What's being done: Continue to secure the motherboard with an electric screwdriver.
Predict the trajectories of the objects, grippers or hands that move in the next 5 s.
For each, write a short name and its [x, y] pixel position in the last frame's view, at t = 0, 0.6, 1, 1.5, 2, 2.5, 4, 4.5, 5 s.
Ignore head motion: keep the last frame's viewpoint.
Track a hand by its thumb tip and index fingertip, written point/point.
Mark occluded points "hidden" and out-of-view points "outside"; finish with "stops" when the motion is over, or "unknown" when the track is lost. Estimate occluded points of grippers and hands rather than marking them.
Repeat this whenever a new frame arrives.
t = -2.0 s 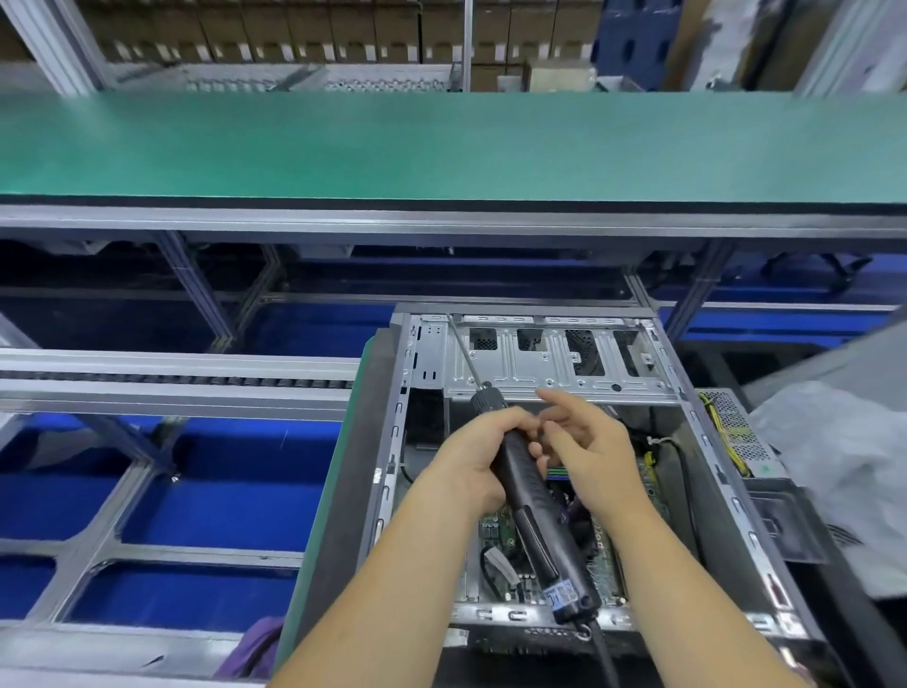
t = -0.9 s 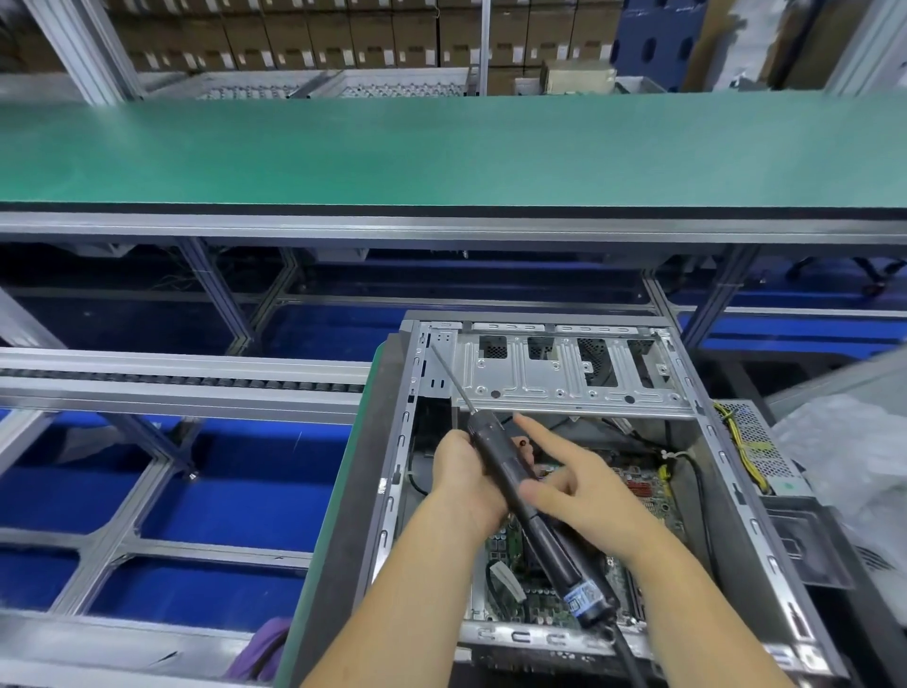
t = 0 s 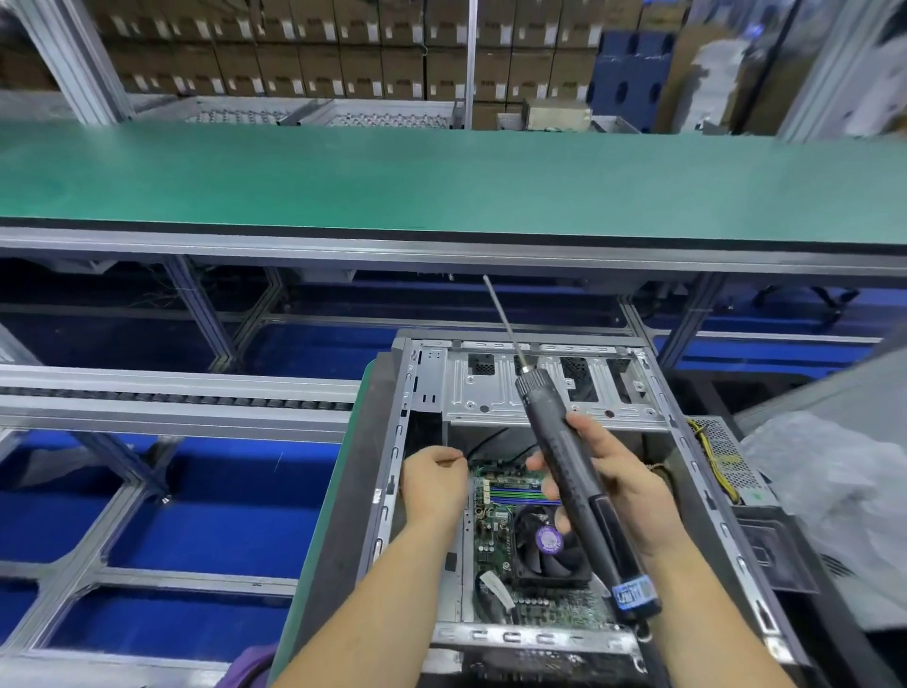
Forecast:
black electric screwdriver: [582, 491] [590, 518] [596, 479] [744, 415] [709, 391] [688, 425] [675, 422] stops
left hand: [458, 464]/[463, 453] [546, 414]/[559, 419] [531, 382]/[535, 384] [511, 470]/[518, 465] [478, 475]/[482, 472] [456, 481]/[463, 481] [470, 482]/[482, 473] stops
right hand: [579, 461]/[551, 418] [563, 486]/[554, 428] [544, 477]/[518, 475] [728, 382]/[715, 390] [717, 362]/[693, 376] [675, 411]/[659, 396] [674, 401]/[654, 408] [668, 407]/[653, 424] [669, 406]/[655, 423]

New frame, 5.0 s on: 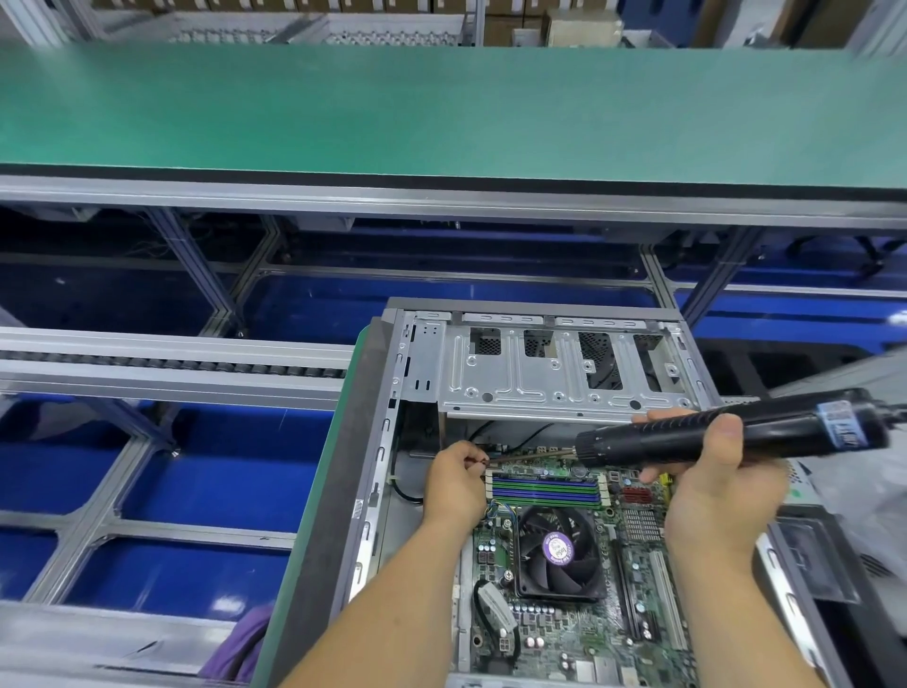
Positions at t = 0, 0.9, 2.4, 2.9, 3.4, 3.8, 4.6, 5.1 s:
black electric screwdriver: [727, 434] [724, 434] [700, 417] [576, 389] [588, 384] [564, 386] [550, 389] [545, 391]
left hand: [471, 464]/[484, 461] [468, 466]/[483, 462] [471, 460]/[481, 458] [471, 459]/[478, 454] [482, 462]/[477, 469] [482, 466]/[477, 484] [479, 473]/[472, 478] [481, 468]/[470, 475]
right hand: [722, 414]/[699, 429] [715, 416]/[695, 420] [672, 398]/[644, 397] [526, 391]/[545, 384] [524, 390]/[543, 386] [507, 394]/[529, 389] [492, 395]/[514, 392] [486, 400]/[507, 399]

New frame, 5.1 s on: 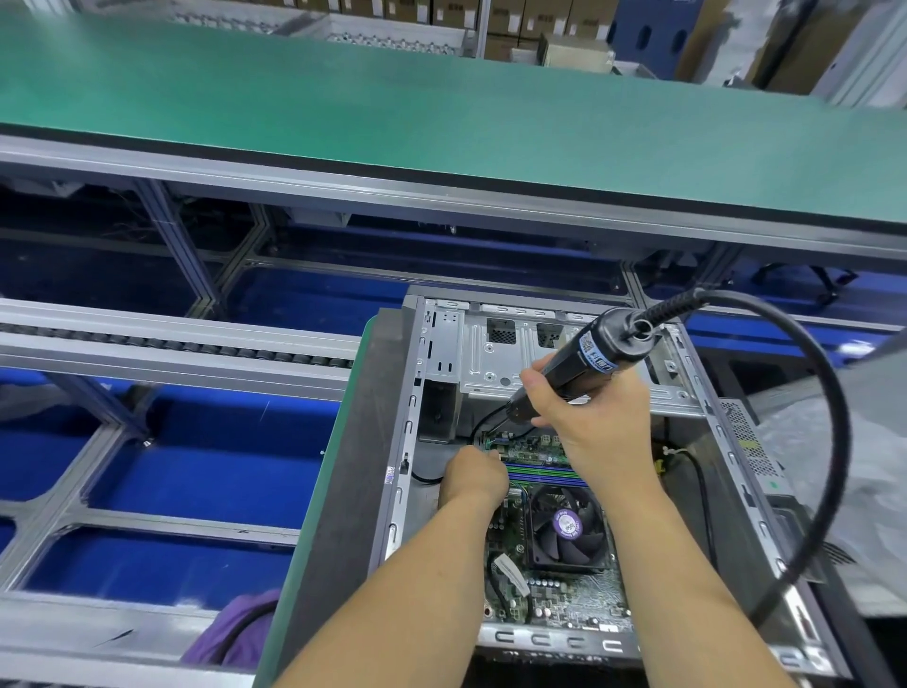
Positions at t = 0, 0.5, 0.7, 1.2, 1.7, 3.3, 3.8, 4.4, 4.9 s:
black electric screwdriver: [575, 369] [570, 372] [565, 376] [563, 383] [550, 402] hidden [654, 437] [725, 416] [731, 418]
left hand: [489, 453]/[476, 461] [489, 453]/[481, 466] [490, 452]/[483, 466] [490, 455]/[484, 465] [490, 457]/[493, 465] [486, 454]/[481, 461] [483, 447]/[478, 452] [486, 437]/[484, 435] [483, 441]/[488, 439]
right hand: [523, 374]/[537, 377] [518, 378]/[533, 379] [513, 382]/[528, 383] [511, 393]/[522, 384] [496, 421]/[515, 406] unknown

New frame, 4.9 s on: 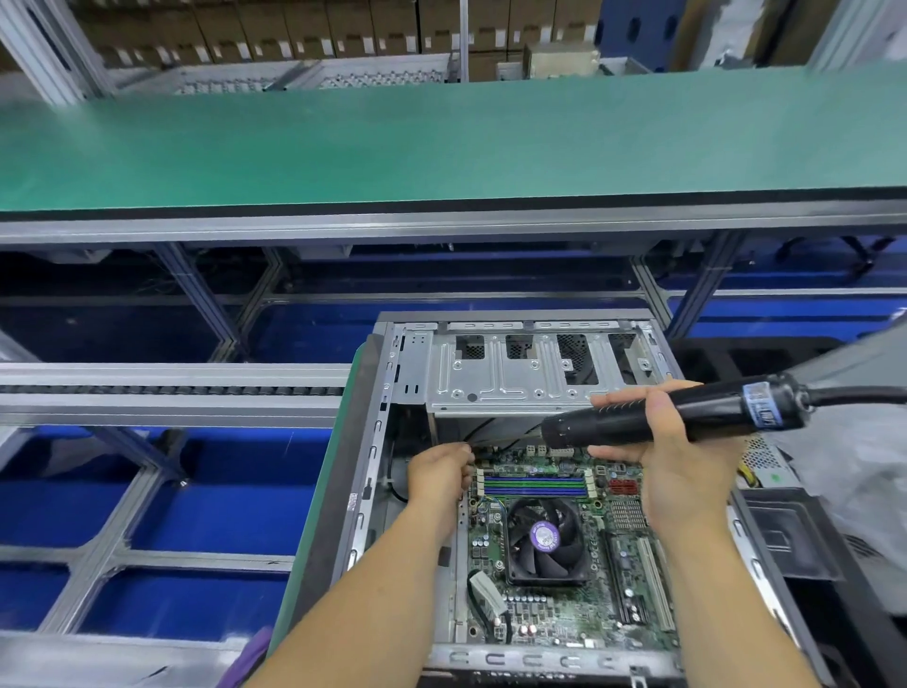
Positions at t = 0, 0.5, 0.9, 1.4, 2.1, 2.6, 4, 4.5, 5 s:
black electric screwdriver: [672, 416] [683, 417] [681, 419] [681, 419] [676, 421] [681, 422] [652, 428] [618, 421] [566, 408]
left hand: [466, 457]/[470, 455] [458, 473]/[465, 468] [467, 459]/[469, 459] [463, 457]/[472, 456] [465, 454]/[472, 457] [464, 457]/[470, 458] [464, 454]/[473, 457] [463, 473]/[468, 466] [469, 477]/[471, 483]
right hand: [652, 388]/[647, 393] [680, 385]/[667, 392] [677, 387]/[663, 392] [679, 387]/[661, 393] [672, 391]/[664, 394] [676, 390]/[666, 391] [625, 407]/[629, 404] [560, 414]/[578, 407] [516, 406]/[518, 406]

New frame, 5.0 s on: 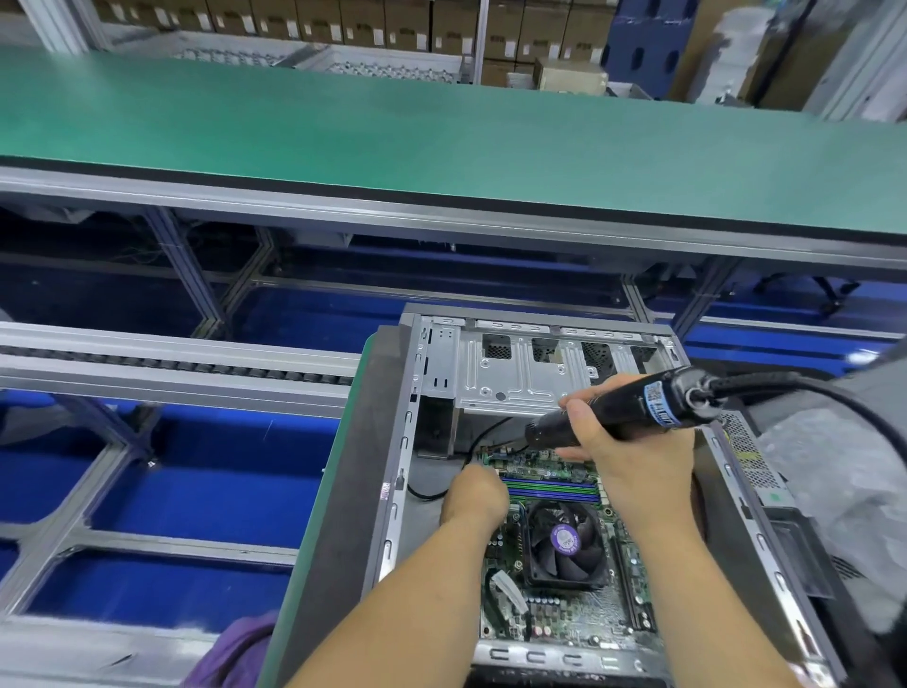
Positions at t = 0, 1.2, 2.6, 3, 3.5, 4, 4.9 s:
black electric screwdriver: [618, 413] [577, 401] [556, 399] [554, 403] [566, 411] [570, 415] [563, 404]
left hand: [483, 476]/[482, 483] [485, 490]/[493, 489] stops
right hand: [562, 408]/[573, 407] [527, 400]/[539, 399] [509, 401]/[520, 396] [510, 408]/[517, 402] [513, 420]/[526, 410] [514, 422]/[535, 411] [509, 411]/[530, 402]

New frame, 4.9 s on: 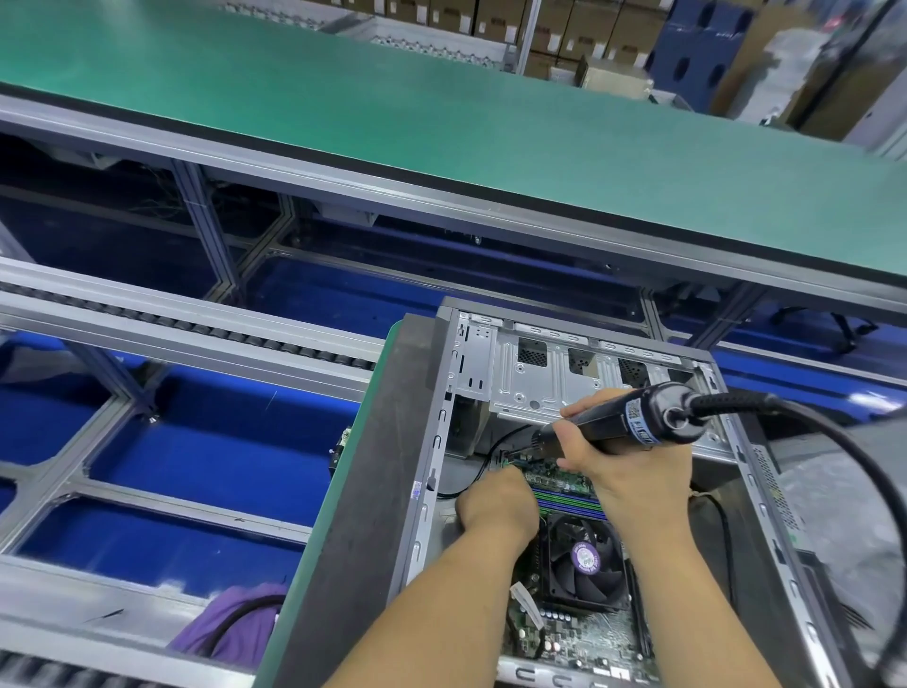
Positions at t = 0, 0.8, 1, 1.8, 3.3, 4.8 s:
black electric screwdriver: [614, 426] [613, 436] [616, 429] [640, 421] [789, 449] [802, 448]
left hand: [506, 500]/[509, 488] [511, 497]/[512, 489] [511, 497]/[512, 489] [510, 498]/[510, 493] [508, 470]/[516, 460] [516, 465]/[518, 456]
right hand: [557, 426]/[577, 419] [552, 439]/[571, 428] [551, 435]/[573, 422] [576, 418]/[592, 408] [750, 419]/[738, 427] [777, 404]/[753, 416]

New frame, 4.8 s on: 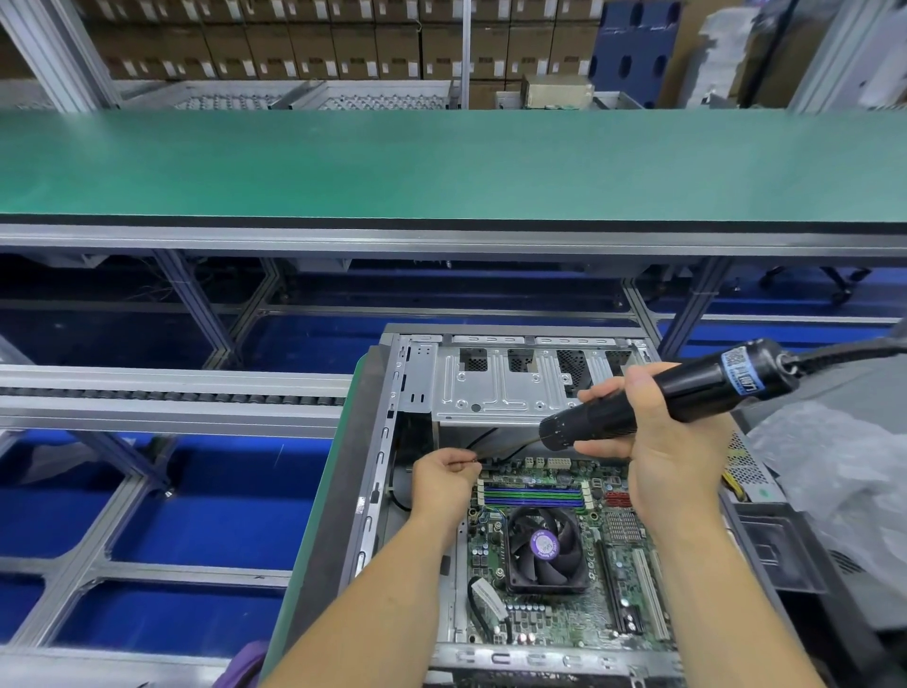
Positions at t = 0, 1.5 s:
black electric screwdriver: [663, 399] [630, 408]
right hand: [632, 364]/[625, 379] [581, 410]/[583, 396]

